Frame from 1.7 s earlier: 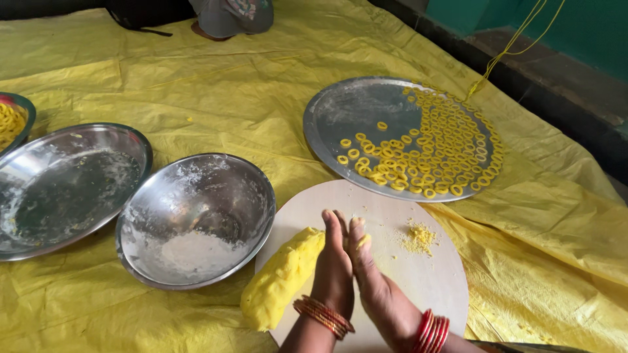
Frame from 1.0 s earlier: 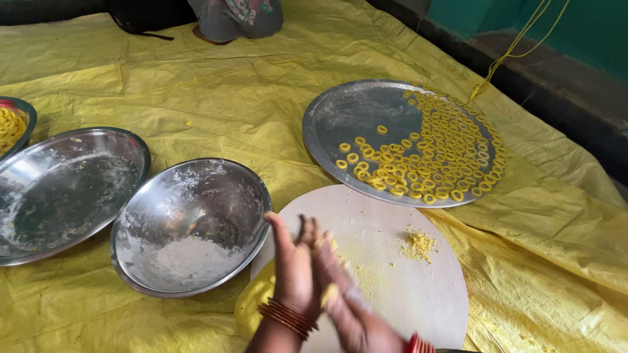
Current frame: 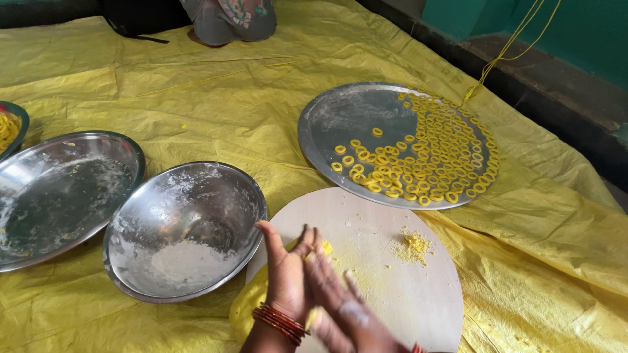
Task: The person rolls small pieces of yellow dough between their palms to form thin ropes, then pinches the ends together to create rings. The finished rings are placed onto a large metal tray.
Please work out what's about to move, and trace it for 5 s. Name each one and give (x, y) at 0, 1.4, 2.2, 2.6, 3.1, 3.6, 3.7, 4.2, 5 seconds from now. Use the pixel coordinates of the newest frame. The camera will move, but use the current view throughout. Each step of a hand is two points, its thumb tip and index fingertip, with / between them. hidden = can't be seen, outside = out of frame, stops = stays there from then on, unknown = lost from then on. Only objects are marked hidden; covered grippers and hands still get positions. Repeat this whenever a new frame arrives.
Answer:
small yellow dough piece: hidden (311, 288) (295, 271) (316, 251) (326, 244) (315, 250) (315, 251) (303, 254) (295, 244)
left hand: (255, 228)/(315, 228) (251, 238)/(310, 213) (243, 231)/(296, 201) (258, 230)/(319, 211) (271, 227)/(343, 222) (274, 224)/(330, 217) (273, 224)/(330, 218) (255, 229)/(318, 210) (237, 226)/(300, 196)
right hand: (312, 316)/(314, 260) (337, 277)/(337, 246) (305, 340)/(304, 273) (321, 284)/(327, 225) (323, 285)/(328, 229) (317, 298)/(321, 239) (316, 300)/(319, 241) (315, 302)/(316, 243) (311, 316)/(315, 247)

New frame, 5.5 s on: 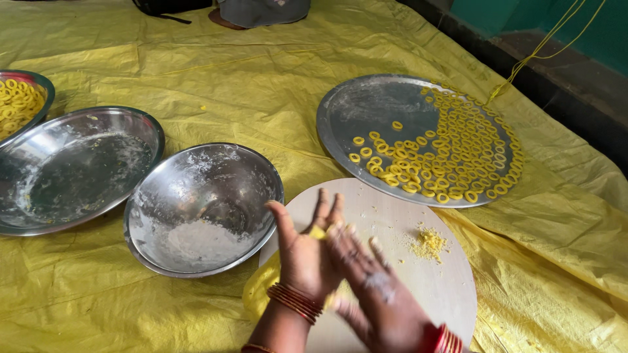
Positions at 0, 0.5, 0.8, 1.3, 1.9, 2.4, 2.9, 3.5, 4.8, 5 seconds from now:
small yellow dough piece: (319, 233) (308, 241) (319, 247) (324, 241) (332, 234) (328, 234) (324, 237) (317, 237) (365, 232) (372, 224)
left hand: (264, 207)/(329, 188) (257, 209)/(325, 190) (259, 211)/(326, 190) (293, 210)/(341, 199) (280, 216)/(346, 200) (275, 210)/(340, 193) (270, 214)/(338, 197) (258, 212)/(317, 191) (345, 216)/(360, 223) (352, 233)/(357, 217)
right hand: (325, 304)/(334, 235) (330, 299)/(331, 238) (356, 274)/(350, 226) (332, 288)/(335, 226) (332, 287)/(341, 221) (331, 285)/(339, 223) (331, 285)/(336, 223) (324, 300)/(334, 230) (388, 228)/(385, 219) (395, 224)/(390, 212)

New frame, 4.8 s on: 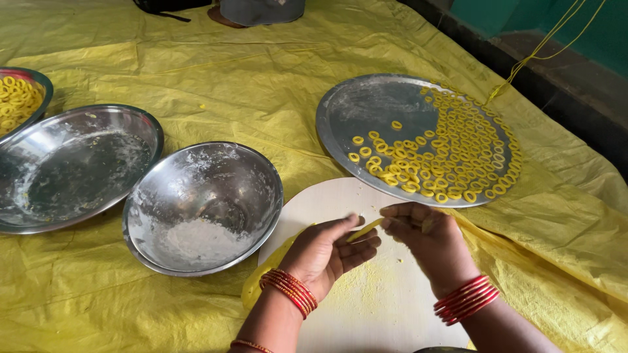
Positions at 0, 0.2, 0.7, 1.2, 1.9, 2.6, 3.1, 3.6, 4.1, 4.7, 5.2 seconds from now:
small yellow dough piece: (365, 229) (372, 222) (365, 213) (365, 211) (369, 221) (370, 236) (373, 227) (367, 230) stops
left hand: (345, 214)/(360, 221) (352, 231)/(357, 215) (341, 209)/(345, 209) (342, 208)/(347, 204) (359, 218)/(363, 216) (361, 229)/(367, 233) (360, 227)/(365, 232) (365, 231)/(364, 235) (356, 231)/(361, 234) (352, 225)/(360, 230) (350, 228)/(359, 228)
right hand: (388, 226)/(385, 217) (395, 222)/(390, 210) (393, 218)/(388, 212) (396, 214)/(392, 208) (385, 219)/(380, 211) (376, 232)/(374, 220) (382, 227)/(374, 211) stops

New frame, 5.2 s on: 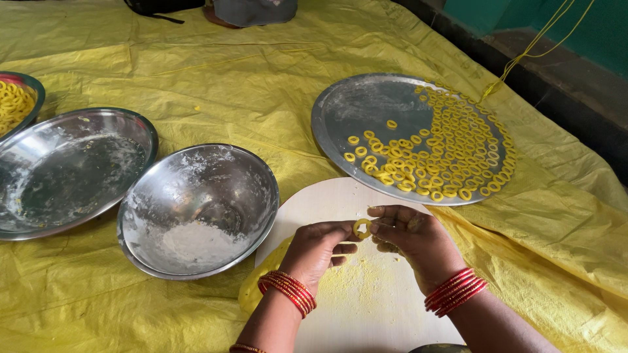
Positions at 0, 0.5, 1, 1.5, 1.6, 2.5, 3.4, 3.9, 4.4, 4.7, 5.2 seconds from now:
small yellow dough piece: (362, 228) (361, 231) (365, 232) (402, 177) hidden hidden hidden hidden hidden hidden hidden
small yellow dough piece: hidden hidden hidden hidden hidden (328, 239) (354, 243) (360, 246) (364, 226) (361, 232) (358, 235)
left hand: (346, 228)/(355, 228) (348, 233)/(351, 222) (349, 228)/(350, 224) (339, 213)/(343, 214) (337, 212)/(341, 213) (330, 250)/(313, 240) (357, 227)/(345, 216) (345, 242)/(347, 238) (324, 229)/(326, 224) (291, 241)/(295, 243) (300, 250)/(299, 252)
right hand: (378, 226)/(371, 215) (376, 227)/(367, 220) (370, 234)/(365, 229) (402, 173)/(400, 171) (404, 155)/(404, 148) (334, 245)/(332, 231) (363, 237)/(353, 232) (351, 252)/(355, 207) (376, 226)/(366, 215) (367, 234)/(359, 217) (365, 234)/(359, 225)

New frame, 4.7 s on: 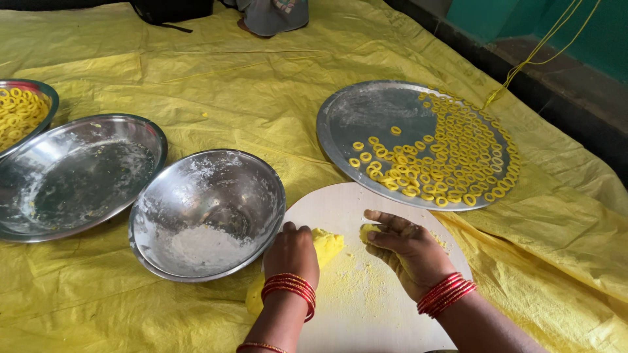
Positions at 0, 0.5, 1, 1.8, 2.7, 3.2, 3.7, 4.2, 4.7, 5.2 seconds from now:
small yellow dough piece: (369, 232) (367, 235) (356, 237) (362, 229) (335, 238) hidden hidden hidden (304, 253) (314, 243)
left hand: (300, 242)/(304, 244) (309, 251)/(308, 253) (362, 245)/(358, 229) (292, 243)/(295, 252) (302, 197)/(312, 197) (336, 209)/(382, 205) (292, 207)/(346, 212) (270, 203)/(319, 205) (251, 212)/(313, 199) (257, 210)/(314, 183)
right hand: (375, 234)/(366, 218) (373, 234)/(367, 226) (371, 233)/(363, 225) (378, 225)/(364, 218) (352, 253)/(337, 248) (380, 223)/(384, 194) (351, 279)/(351, 232) (327, 308)/(325, 253) (349, 274)/(320, 241) (323, 304)/(334, 230)

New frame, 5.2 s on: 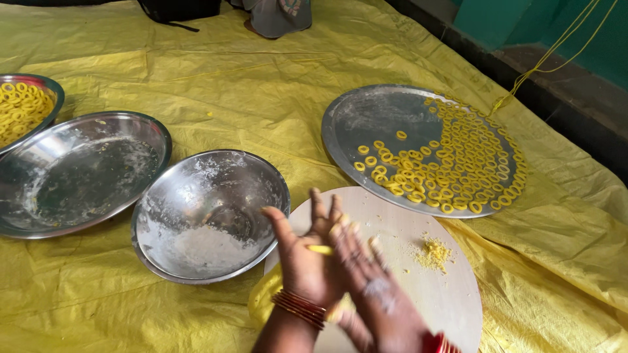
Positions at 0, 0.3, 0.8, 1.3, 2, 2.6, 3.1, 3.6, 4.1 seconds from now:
small yellow dough piece: (320, 249) (320, 247) (333, 242) (331, 241) (301, 245) (319, 237) (315, 230) (311, 236) (318, 254)
left hand: (262, 214)/(321, 187) (264, 217)/(322, 194) (276, 215)/(328, 194) (275, 216)/(340, 195) (246, 213)/(304, 184) (271, 210)/(329, 184) (263, 211)/(319, 188) (266, 209)/(331, 202) (275, 207)/(334, 197)
right hand: (329, 312)/(340, 236) (342, 290)/(332, 234) (332, 302)/(348, 223) (336, 295)/(347, 221) (315, 331)/(325, 247) (330, 295)/(333, 225) (325, 311)/(325, 243) (338, 300)/(330, 241) (330, 310)/(328, 242)

